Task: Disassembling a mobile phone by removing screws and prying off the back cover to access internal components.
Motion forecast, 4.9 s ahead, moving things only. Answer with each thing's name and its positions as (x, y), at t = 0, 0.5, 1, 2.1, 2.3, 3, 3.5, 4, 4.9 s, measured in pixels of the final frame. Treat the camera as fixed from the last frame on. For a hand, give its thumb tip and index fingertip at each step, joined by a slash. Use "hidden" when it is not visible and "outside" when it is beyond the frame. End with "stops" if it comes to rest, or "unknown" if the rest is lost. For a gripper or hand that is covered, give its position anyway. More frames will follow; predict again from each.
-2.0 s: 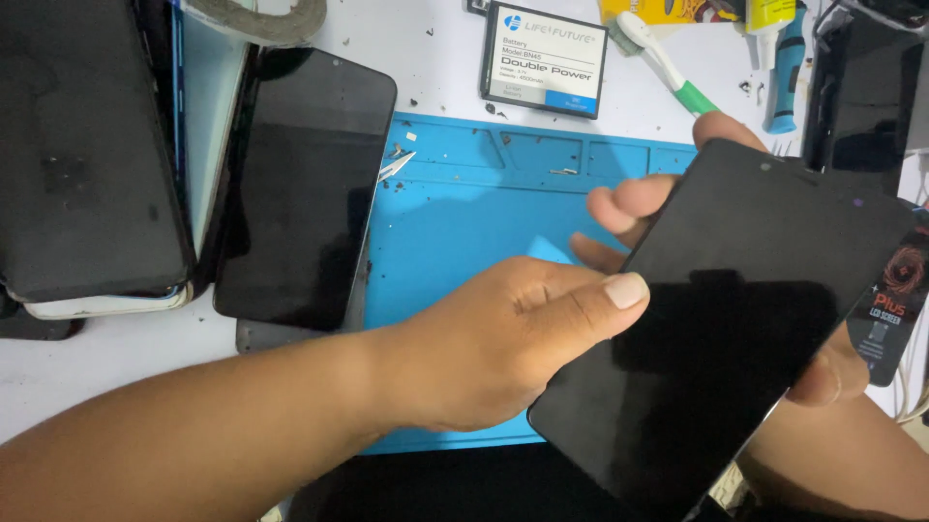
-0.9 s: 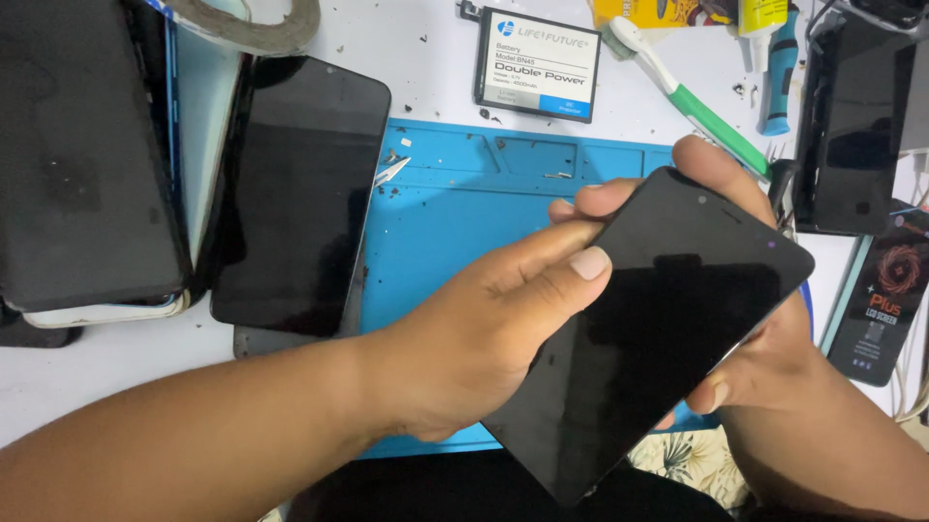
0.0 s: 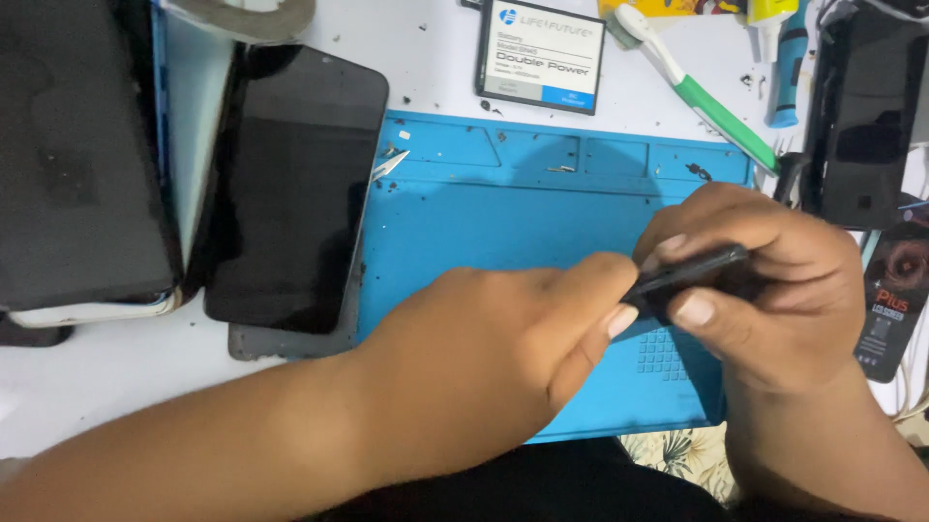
black smartphone: (660, 286) (664, 323) (661, 288) (664, 194) (640, 197) (582, 304) (586, 310) (568, 303) (578, 220)
left hand: (612, 326)/(589, 320) (639, 362)/(625, 291) (647, 334)/(629, 258) (581, 186)/(582, 184) (570, 176)/(571, 204) (599, 229)/(568, 285) (626, 238)/(600, 313) (599, 237)/(561, 284) (572, 197)/(579, 175)
right hand: (678, 298)/(671, 246) (722, 344)/(722, 301) (799, 325)/(794, 298) (812, 189)/(769, 231) (784, 173)/(741, 213) (789, 216)/(673, 158) (725, 247)/(705, 187) (619, 348)/(603, 318) (661, 268)/(681, 193)

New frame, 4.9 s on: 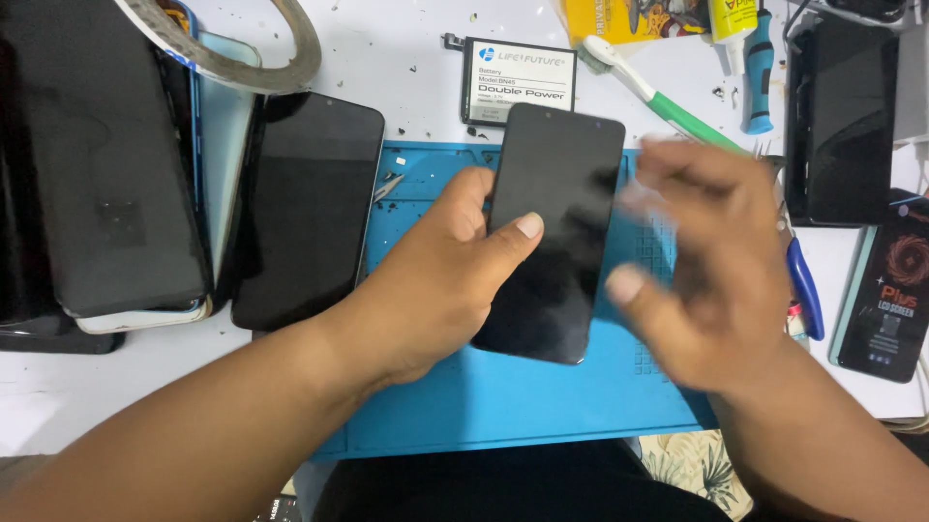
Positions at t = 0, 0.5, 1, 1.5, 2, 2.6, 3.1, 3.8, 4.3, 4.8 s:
black smartphone: (549, 232) (556, 210) (602, 167) (495, 66) outside (428, 19) stops
phone frame with Infinix battery: (116, 157) (116, 157) (116, 157) (116, 157) (116, 157) (116, 157) (116, 157) (88, 133) (76, 143) (99, 211)
blue phone back cover with loose components: (196, 138) (196, 138) (196, 138) (196, 138) (196, 138) (196, 138) (196, 138) (193, 137) (178, 136) (225, 203)
left hand: (535, 212)/(549, 192) (548, 218)/(564, 180) (581, 322)/(549, 317) (574, 367)/(502, 363) (578, 361)/(508, 362) (580, 381)/(511, 376) (242, 224)/(90, 216) (213, 209)/(22, 154) (190, 205)/outside (238, 296)/outside
right hand: (619, 270)/(629, 202) (601, 248)/(594, 146) (615, 260)/(630, 89) (546, 142)/outside (467, 68)/outside (434, 89)/outside (700, 212)/(751, 129) (612, 304)/(626, 225) (614, 317)/(625, 240) (618, 316)/(633, 240)

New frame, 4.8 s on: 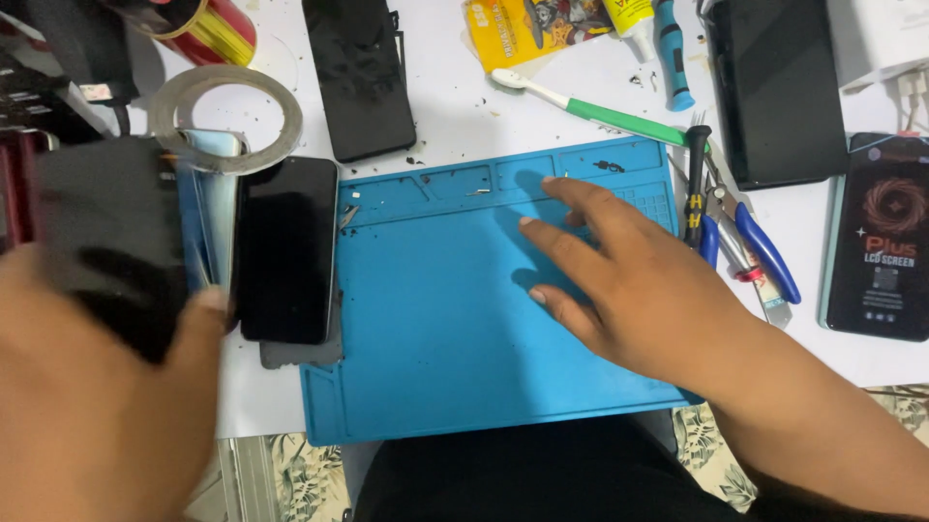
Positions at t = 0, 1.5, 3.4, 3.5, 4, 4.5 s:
phone frame with Infinix battery: (113, 254) (413, 252) (443, 268) stops
blue phone back cover with loose components: (193, 239) (524, 263) (542, 259) stops
left hand: (214, 303)/(24, 247) (388, 263)/(444, 239) (433, 301)/(394, 245) stops
right hand: (537, 293)/(531, 224) (557, 262)/(547, 220) (596, 34)/outside (573, 35)/outside (473, 55)/outside outside

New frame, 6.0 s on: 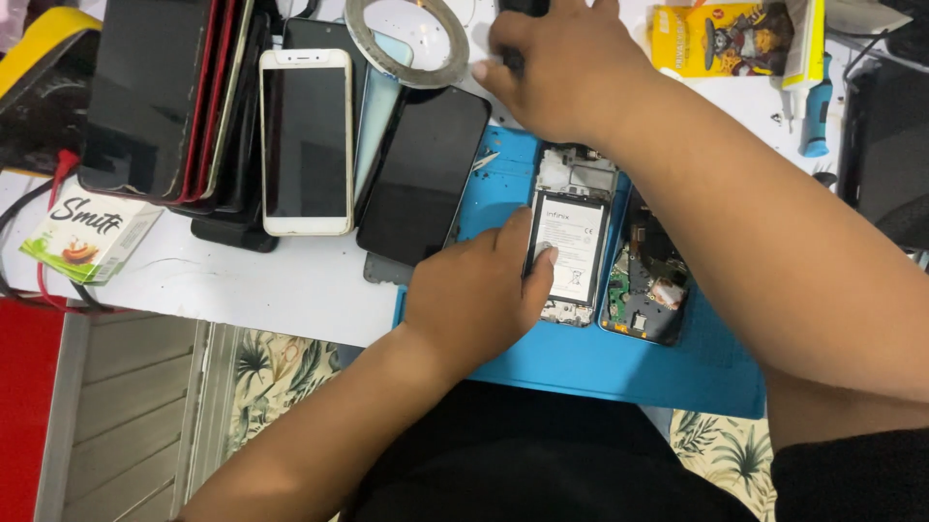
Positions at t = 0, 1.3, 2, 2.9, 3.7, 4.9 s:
black smartphone: (523, 29) (578, 63) stops
white smartphone: (308, 142) (322, 115) (343, 132) stops
black replacement screen panel: (424, 175) (424, 175) (438, 158) (455, 200) (482, 214) (482, 214)
gray screen backing plate: (386, 270) (386, 270) (386, 270) (386, 270) (422, 96) hidden
left hand: (551, 258)/(524, 214) (364, 176)/(328, 108) (467, 205)/(412, 148) (491, 245)/(455, 192) (421, 160)/(451, 110) (397, 79)/(416, 108)
right hand: (485, 68)/(498, 45) (689, 254)/(697, 129) (723, 300)/(751, 189) (709, 277)/(738, 175) (713, 254)/(728, 178) (711, 240)/(717, 179)

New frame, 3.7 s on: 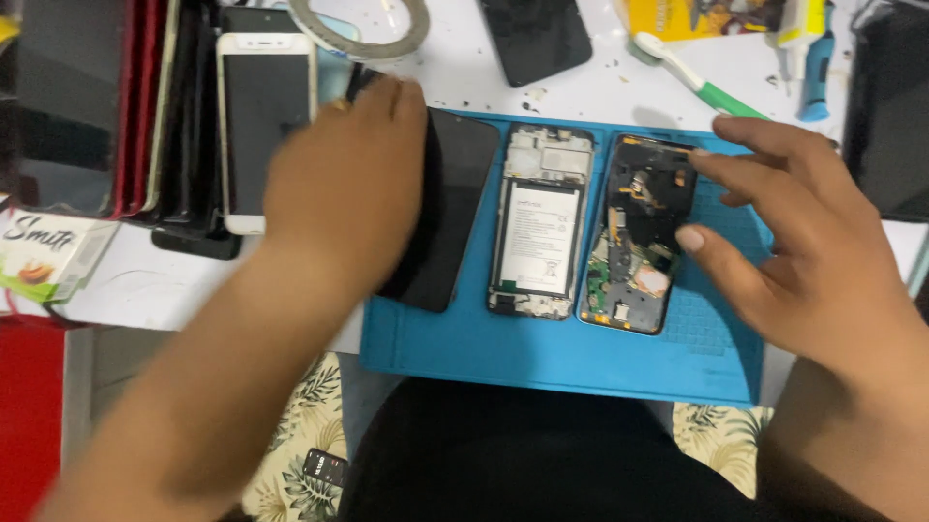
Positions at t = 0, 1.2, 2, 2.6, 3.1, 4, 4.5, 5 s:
phone frame with Infinix battery: (540, 220) (540, 220) (540, 220) (540, 220) (540, 220) (545, 217) (506, 182) (485, 162)
blue phone back cover with loose components: (636, 233) (636, 233) (636, 233) (636, 233) (629, 235) (709, 192) (736, 177) (737, 171)
black replacement screen panel: (443, 210) (443, 210) (443, 210) (441, 207) (410, 206) (387, 197) stops
small anti-static parts bag: hidden hidden hidden (671, 171) (665, 117) (740, 89) (781, 75) (707, 144)
left hand: (373, 153)/(403, 96) (347, 66)/(370, 95) (494, 99)/(501, 114) (494, 218)/(455, 129) (450, 205)/(405, 114) (599, 323)/(602, 235) (563, 261)/(562, 200) (529, 231)/(535, 180)
right hand: (691, 240)/(705, 155) (690, 223)/(696, 156) (689, 228)/(738, 125) (711, 199)/(703, 169) (587, 250)/(664, 143) (676, 206)/(773, 71) (699, 183)/(811, 60) (734, 198)/(751, 147)

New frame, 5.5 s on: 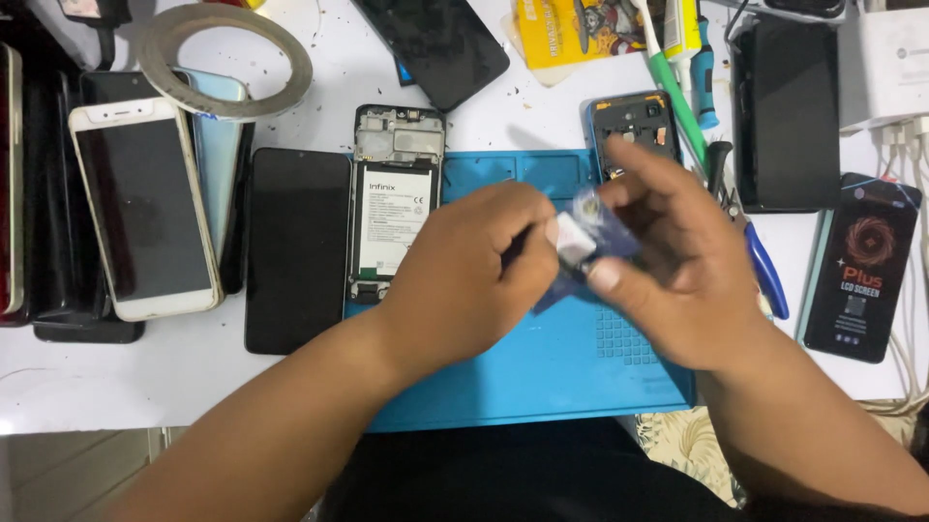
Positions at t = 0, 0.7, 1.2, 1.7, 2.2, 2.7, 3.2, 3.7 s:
small anti-static parts bag: (581, 246) (541, 274) (520, 241) (514, 209) (528, 206) (531, 225) (470, 169) (263, 170)
small green circuit board: hidden hidden hidden hidden (559, 173) (596, 209) (590, 229) (578, 251)
torn strip of silver plastic: hidden hidden (580, 259) (576, 197) (571, 137) stops
left hand: (546, 232)/(531, 256) (550, 239)/(542, 276) (514, 184)/(518, 224) (492, 170)/(519, 187) (521, 227)/(537, 181) (527, 236)/(543, 231) (487, 189)/(478, 130) (543, 232)/(545, 251)
right hand: (593, 264)/(608, 155) (574, 247)/(575, 248) (624, 294)/(617, 289) (594, 177)/(606, 132) (591, 217)/(598, 164) (603, 209)/(598, 196) (617, 258)/(617, 226) (604, 271)/(610, 244)

